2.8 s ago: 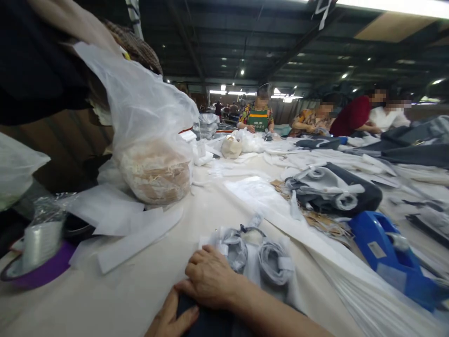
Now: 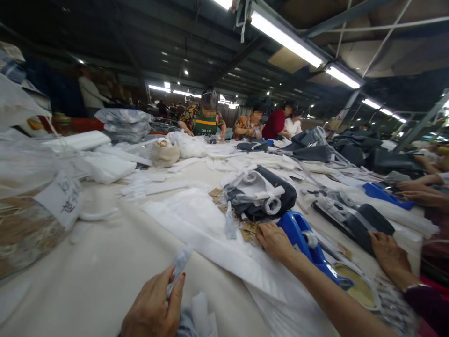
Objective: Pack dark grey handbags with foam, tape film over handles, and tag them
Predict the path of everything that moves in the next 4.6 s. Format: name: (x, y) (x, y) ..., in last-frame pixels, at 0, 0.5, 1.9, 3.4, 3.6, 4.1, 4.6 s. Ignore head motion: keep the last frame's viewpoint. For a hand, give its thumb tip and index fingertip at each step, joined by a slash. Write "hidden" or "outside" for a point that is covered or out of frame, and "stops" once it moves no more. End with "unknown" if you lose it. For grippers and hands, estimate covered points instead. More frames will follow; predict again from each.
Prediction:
dark grey handbag with wrapped handles: (186, 325) (180, 333) outside hidden hidden hidden hidden
brown and white hang tag with string: hidden (262, 225) (243, 279) (227, 285) (230, 286) outside outside
left hand: (180, 280)/(177, 270) (177, 281)/(176, 272) (199, 311)/(203, 283) (180, 335)/(179, 316) (187, 336)/(188, 301) outside outside/(186, 330)
right hand: (259, 233)/(259, 232) (265, 224)/(265, 230) (267, 274)/(260, 278) (247, 304)/(240, 297) (248, 290)/(238, 291) outside outside/(229, 304)

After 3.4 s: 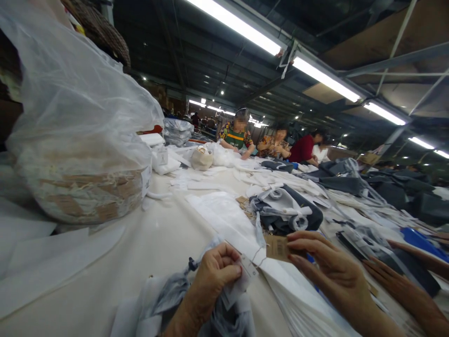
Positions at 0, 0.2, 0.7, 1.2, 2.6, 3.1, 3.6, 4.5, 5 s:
brown and white hang tag with string: (276, 247) (278, 249) (248, 270) (234, 282) (285, 321) (254, 293) (254, 276) (254, 301) (230, 258)
left hand: (243, 270)/(238, 263) (246, 273)/(241, 258) (245, 272)/(244, 282) (244, 265)/(245, 270) (267, 307)/(267, 270) (261, 276)/(259, 288) (262, 267)/(256, 278) (254, 278)/(256, 284) unknown
right hand: (293, 256)/(289, 252) (292, 251)/(286, 249) (256, 300)/(236, 282) (267, 303)/(269, 270) (313, 270)/(296, 270) (262, 271)/(255, 281) (261, 270)/(250, 267) (260, 254)/(264, 261) (247, 235)/(239, 239)

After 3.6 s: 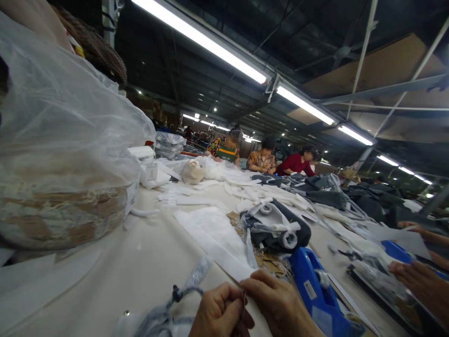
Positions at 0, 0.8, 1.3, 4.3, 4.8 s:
brown and white hang tag with string: (243, 304) (244, 335) (219, 283) hidden hidden
left hand: (252, 293)/(246, 306) (244, 306)/(246, 313) unknown
right hand: (252, 295)/(240, 293) (250, 278)/(254, 285) (237, 255)/(229, 261) unknown

